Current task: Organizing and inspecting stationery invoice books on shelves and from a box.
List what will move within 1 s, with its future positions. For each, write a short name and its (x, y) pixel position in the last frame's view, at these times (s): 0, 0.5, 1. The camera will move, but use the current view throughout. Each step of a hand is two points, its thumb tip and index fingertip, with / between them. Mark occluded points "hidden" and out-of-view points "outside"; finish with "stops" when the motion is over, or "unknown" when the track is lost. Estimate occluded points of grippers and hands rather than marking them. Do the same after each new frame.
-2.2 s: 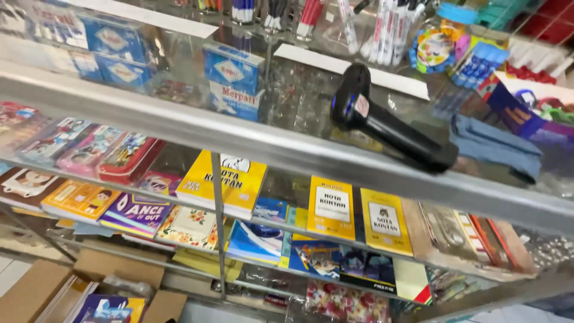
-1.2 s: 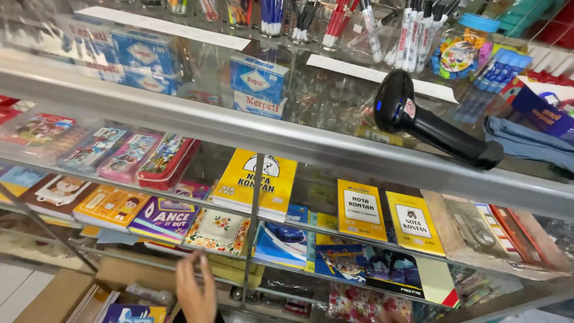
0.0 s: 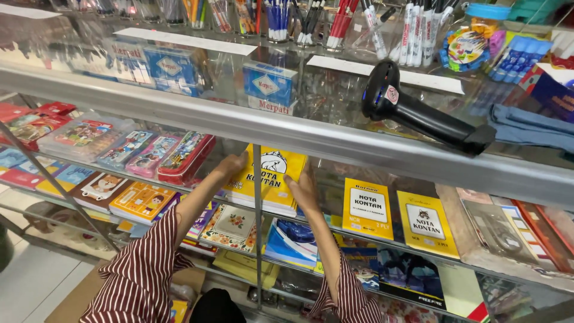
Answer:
thick stack of yellow Everest invoice books: (267, 176) (284, 181) (298, 183)
left hand: (247, 151)/(248, 167) (261, 157)/(264, 170) (276, 175)/(271, 176)
right hand: (284, 176)/(301, 155) (300, 176)/(318, 158) (328, 152)/(318, 150)

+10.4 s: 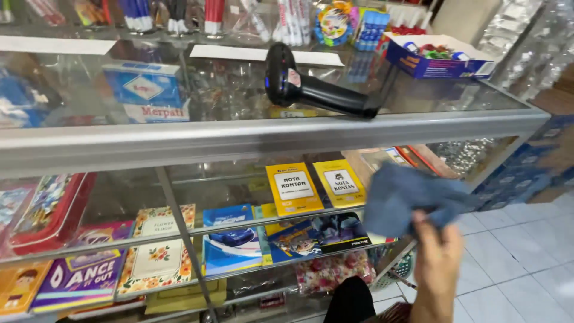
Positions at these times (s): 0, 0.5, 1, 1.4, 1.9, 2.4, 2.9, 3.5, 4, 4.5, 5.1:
blue cleaning cloth: (413, 199) (404, 93) hidden hidden hidden hidden hidden hidden hidden hidden hidden
right hand: (418, 223)/(420, 213) (435, 96)/(408, 89) outside outside outside outside outside outside outside outside outside

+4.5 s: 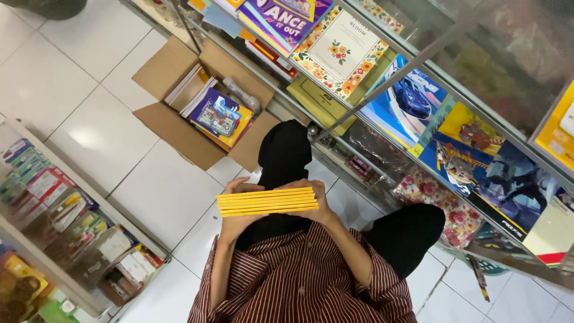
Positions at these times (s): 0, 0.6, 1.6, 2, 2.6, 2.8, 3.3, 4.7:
thick stack of yellow Everest invoice books: (267, 202) (279, 188) (567, 104) (541, 25) (498, 33) (497, 34) (511, 30) (485, 29)
left hand: (266, 214)/(247, 181) (276, 201)/(270, 182) (408, 87)/(412, 92) (380, 46)/(374, 21) outside outside outside outside
right hand: (282, 211)/(284, 191) (301, 210)/(301, 194) outside/(570, 116) (566, 38)/(550, 27) (515, 49)/(501, 60) (507, 48)/(500, 59) (532, 49)/(539, 67) (542, 28)/(569, 9)

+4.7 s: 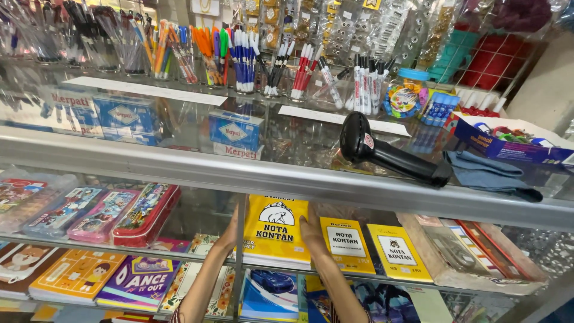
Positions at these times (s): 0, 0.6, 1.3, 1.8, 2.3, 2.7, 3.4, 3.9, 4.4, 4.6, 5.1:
thick stack of yellow Everest invoice books: (275, 230) (280, 232) (276, 230) (274, 220) (277, 218) (276, 219) (278, 221) (273, 224) stops
left hand: (241, 203)/(251, 190) (254, 219)/(256, 205) (250, 217)/(247, 204) (246, 215)/(249, 207) (244, 216)/(251, 207) (234, 212)/(252, 210) (234, 216)/(250, 210) (240, 217)/(246, 207) (228, 281)/(225, 257) outside outside
right hand: (302, 216)/(308, 203) (321, 232)/(325, 216) (340, 246)/(341, 231) (299, 266)/(295, 251) (301, 260)/(300, 244) (299, 259)/(297, 244) (302, 260)/(306, 248) (300, 269)/(308, 256) (298, 268)/(308, 262) (289, 303)/(292, 292) outside

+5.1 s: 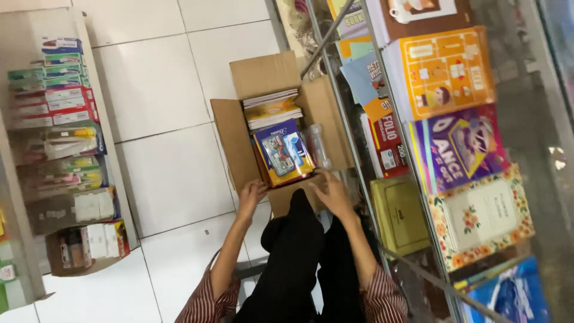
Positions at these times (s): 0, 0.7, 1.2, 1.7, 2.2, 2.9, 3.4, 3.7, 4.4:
thin stack of yellow Everest invoice books: (274, 112) (274, 112) (279, 105) (280, 97) (273, 154) (397, 316) (348, 318) outside outside
left hand: (257, 183)/(261, 180) (271, 151)/(259, 147) (265, 114)/(267, 103) (265, 108)/(267, 99) (248, 166)/(239, 154) outside/(354, 296) (317, 319)/(316, 297) outside/(303, 309) outside
right hand: (312, 185)/(320, 169) (277, 151)/(277, 138) (294, 104)/(307, 97) (299, 98)/(307, 88) (309, 164)/(338, 146) outside outside outside outside

